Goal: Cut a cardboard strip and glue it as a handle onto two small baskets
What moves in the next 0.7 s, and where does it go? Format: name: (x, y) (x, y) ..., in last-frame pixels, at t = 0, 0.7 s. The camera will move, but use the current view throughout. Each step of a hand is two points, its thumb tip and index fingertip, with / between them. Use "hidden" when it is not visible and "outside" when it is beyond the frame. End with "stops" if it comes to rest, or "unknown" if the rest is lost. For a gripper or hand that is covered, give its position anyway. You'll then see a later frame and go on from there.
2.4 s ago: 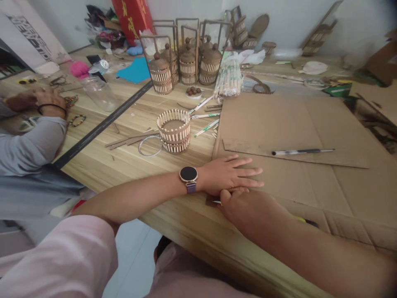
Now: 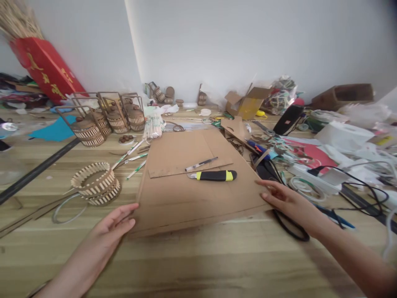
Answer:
left hand: (136, 215)/(139, 207) (124, 231)/(126, 200)
right hand: (259, 191)/(254, 184) (260, 217)/(251, 191)

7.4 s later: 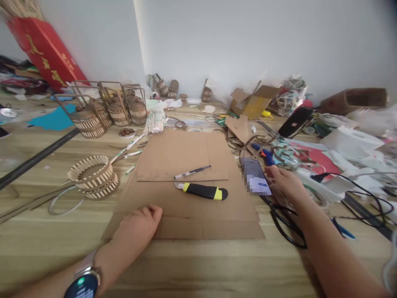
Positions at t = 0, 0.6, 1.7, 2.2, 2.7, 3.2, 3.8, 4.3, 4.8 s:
left hand: (139, 215)/(148, 213) (137, 213)/(146, 212) (151, 201)/(150, 206) (152, 202)/(150, 205) (153, 204)/(149, 207) (151, 209)/(146, 204) (152, 201)/(149, 207) stops
right hand: (265, 165)/(266, 169) (272, 174)/(267, 186) (274, 180)/(270, 178) (269, 175)/(266, 172) (269, 176)/(265, 172) (268, 176)/(263, 173) (269, 175)/(265, 172) (271, 176)/(267, 173) (272, 179)/(268, 178)

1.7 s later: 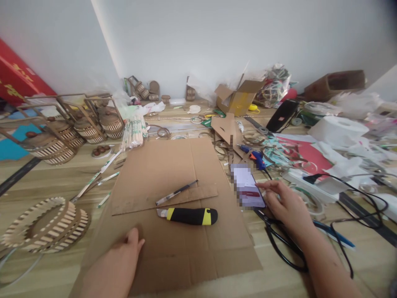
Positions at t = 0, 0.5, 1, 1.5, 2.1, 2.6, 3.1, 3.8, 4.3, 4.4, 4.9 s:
right hand: (266, 191)/(261, 188) (260, 183)/(257, 180) (260, 183)/(255, 180) (259, 183)/(254, 180) (260, 183)/(256, 179) (263, 183)/(258, 180) (264, 187)/(260, 186) (258, 177)/(252, 173) (242, 168)/(240, 166) (250, 169)/(243, 167) (253, 174)/(246, 169)

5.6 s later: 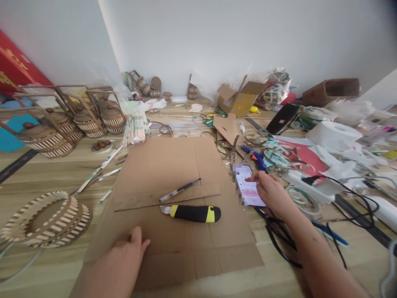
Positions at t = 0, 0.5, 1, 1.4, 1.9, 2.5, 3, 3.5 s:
left hand: (135, 239)/(133, 241) (134, 239)/(133, 242) (134, 240)/(132, 242) (136, 241)/(132, 244) (139, 244)/(131, 244) (140, 245)/(131, 244) (140, 246)/(132, 244) (142, 252)/(130, 249)
right hand: (260, 183)/(251, 180) (271, 193)/(262, 190) (264, 199)/(255, 198) (235, 170)/(252, 167) (228, 169)/(256, 162) (230, 170)/(257, 164) (231, 168)/(255, 166) (233, 171)/(251, 169)

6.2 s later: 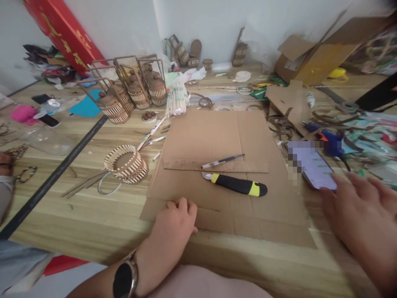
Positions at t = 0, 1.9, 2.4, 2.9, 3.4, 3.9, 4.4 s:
yellow and black utility knife: (236, 185) hidden (373, 270) (353, 262) (346, 261) (349, 263) (347, 250)
large cardboard sheet: (221, 170) (215, 163) (217, 162) (217, 158) stops
left hand: (189, 229)/(187, 208) (207, 224)/(216, 205) (244, 239)/(271, 227) (246, 224)/(267, 220) (248, 224)/(268, 222) (251, 222)/(268, 220) (262, 219)/(275, 210)

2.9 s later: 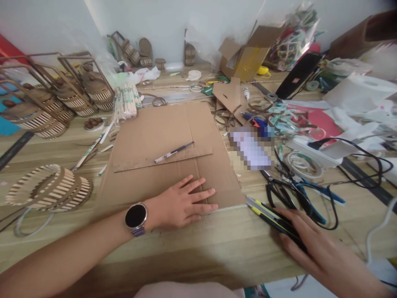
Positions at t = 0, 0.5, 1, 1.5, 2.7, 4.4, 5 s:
yellow and black utility knife: (276, 222) (273, 222) (275, 223) (273, 213) (252, 219) (242, 223) (234, 228)
left hand: (200, 217)/(216, 207) (201, 216)/(218, 208) (203, 214)/(218, 207) (212, 208)/(223, 195) (176, 204)/(188, 188) stops
right hand: (279, 231)/(270, 212) (277, 234)/(267, 209) (276, 233)/(265, 209) (271, 221)/(268, 199) (252, 227)/(246, 204) (238, 242)/(228, 223) (230, 242)/(227, 215)

